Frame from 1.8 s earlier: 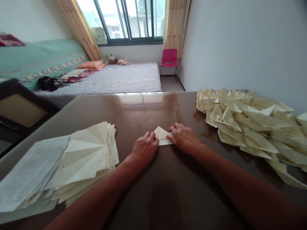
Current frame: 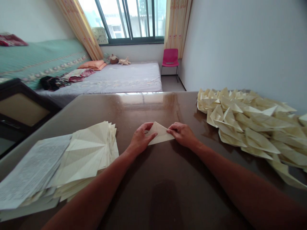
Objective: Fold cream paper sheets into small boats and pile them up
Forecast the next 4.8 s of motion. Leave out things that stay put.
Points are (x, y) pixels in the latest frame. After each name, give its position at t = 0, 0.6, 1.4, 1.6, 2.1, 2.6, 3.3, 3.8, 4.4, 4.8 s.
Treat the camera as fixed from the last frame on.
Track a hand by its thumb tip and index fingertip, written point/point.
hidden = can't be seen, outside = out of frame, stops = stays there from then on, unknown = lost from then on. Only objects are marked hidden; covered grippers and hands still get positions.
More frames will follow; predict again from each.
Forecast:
folded cream paper sheet: (159, 134) (160, 128) (160, 127) (160, 129) (161, 131) (160, 135) (164, 129) (164, 134) stops
left hand: (156, 133)/(154, 127) (149, 127)/(149, 127) (152, 127)/(152, 126) (153, 128)/(152, 126) (153, 130)/(154, 126) (159, 136)/(164, 131) (156, 129)/(157, 128) (160, 141)/(160, 134) (160, 144)/(159, 141) (156, 143)/(158, 141)
right hand: (168, 130)/(168, 133) (171, 127)/(171, 131) (171, 126)/(171, 129) (170, 127)/(172, 132) (171, 127)/(174, 133) (166, 132)/(169, 138) (173, 123)/(171, 116) (170, 128)/(170, 128) (172, 130)/(172, 130) (168, 147)/(168, 137)

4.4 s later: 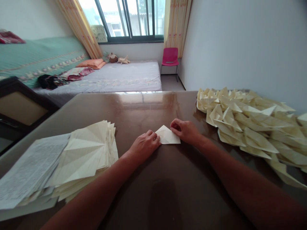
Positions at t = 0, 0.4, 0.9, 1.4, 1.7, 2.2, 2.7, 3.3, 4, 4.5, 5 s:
folded cream paper sheet: (166, 136) (164, 136) (164, 133) (164, 133) (164, 133) (166, 133) (164, 133) (160, 141) (156, 147) (153, 145) (153, 143)
left hand: (159, 143)/(158, 141) (156, 142)/(157, 141) (155, 134)/(157, 134) (154, 133)/(157, 129) (154, 133)/(159, 128) (162, 143)/(170, 138) (162, 142)/(162, 141) (161, 141)/(163, 134) (161, 141)/(163, 136) (160, 136)/(160, 134) (160, 135)/(160, 132)
right hand: (172, 130)/(171, 130) (167, 146)/(167, 136) (170, 134)/(167, 134) (171, 135)/(168, 131) (174, 135)/(170, 133) (173, 129)/(175, 131) (172, 136)/(173, 137) (166, 138)/(166, 136) (167, 137)/(167, 136) (165, 134)/(164, 134) (166, 134)/(163, 133)

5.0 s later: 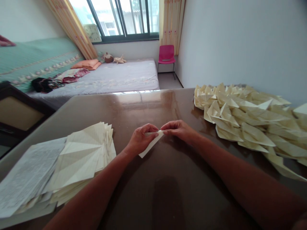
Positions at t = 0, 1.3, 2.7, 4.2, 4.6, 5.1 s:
folded cream paper sheet: (152, 143) (156, 123) (156, 120) (160, 136) stops
left hand: (158, 134)/(157, 132) (148, 124)/(147, 123) (149, 124)/(149, 127) (156, 130)/(150, 139) (160, 136)/(158, 133) (158, 135)/(157, 132)
right hand: (164, 133)/(161, 132) (167, 124)/(168, 128) (167, 123)/(168, 128) (158, 144)/(154, 129) (158, 143)/(154, 128) (162, 136)/(153, 128)

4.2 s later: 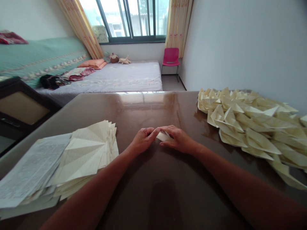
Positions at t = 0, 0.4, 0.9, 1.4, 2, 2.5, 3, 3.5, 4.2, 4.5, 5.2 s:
folded cream paper sheet: (164, 137) (165, 137) (163, 136) (165, 141) (166, 143) stops
left hand: (160, 130)/(153, 140) (164, 137)/(161, 134) (162, 136)/(160, 133) (159, 138)/(160, 135) (156, 144)/(162, 141) (160, 141)/(161, 138) (158, 143)/(161, 139) (157, 145)/(159, 146) (160, 146)/(157, 151) (158, 147)/(162, 149) (158, 147)/(161, 150)
right hand: (161, 145)/(157, 129) (161, 144)/(157, 129) (165, 137)/(157, 128) (168, 135)/(161, 130) (176, 142)/(169, 140) (165, 139)/(162, 137) (167, 138)/(165, 136) (175, 144)/(166, 142) (168, 143)/(168, 143) (171, 146)/(166, 142) (175, 143)/(166, 146)

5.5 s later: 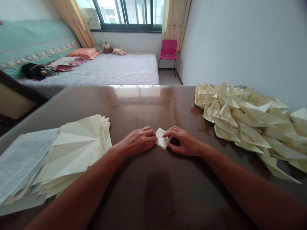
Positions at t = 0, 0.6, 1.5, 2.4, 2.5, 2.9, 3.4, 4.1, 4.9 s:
folded cream paper sheet: (162, 139) (162, 138) (162, 139) (163, 138) (163, 138) (163, 143) (165, 130) stops
left hand: (155, 142)/(156, 143) (156, 142)/(155, 145) (156, 134)/(158, 131) (152, 145)/(153, 145) (152, 144)/(154, 144) (157, 140)/(158, 138) (159, 133)/(158, 132) (160, 140)/(160, 142) (160, 131)/(161, 128)
right hand: (170, 145)/(164, 141) (169, 142)/(163, 141) (166, 131)/(165, 132) (176, 141)/(171, 137) (173, 139)/(171, 137) (166, 138)/(168, 138) (166, 137)/(168, 132) (171, 139)/(168, 139) (172, 133)/(169, 131)

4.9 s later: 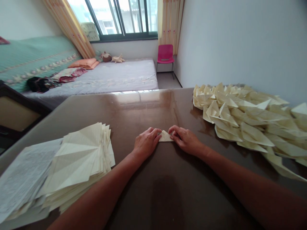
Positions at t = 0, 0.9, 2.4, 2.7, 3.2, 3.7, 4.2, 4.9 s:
folded cream paper sheet: (165, 137) (164, 137) (166, 138) (165, 140) (166, 138) (167, 145) stops
left hand: (161, 136)/(161, 133) (153, 146)/(159, 138) (162, 139)/(166, 133) (163, 140)/(168, 132) (163, 142)/(167, 128) (161, 144)/(162, 143) (164, 149)/(167, 147) (167, 155)/(167, 153)
right hand: (172, 137)/(169, 135) (178, 147)/(172, 143) (166, 142)/(164, 134) (166, 142)/(163, 136) (169, 143)/(163, 136) (171, 143)/(167, 141) (174, 145)/(170, 146) (171, 148)/(168, 147)

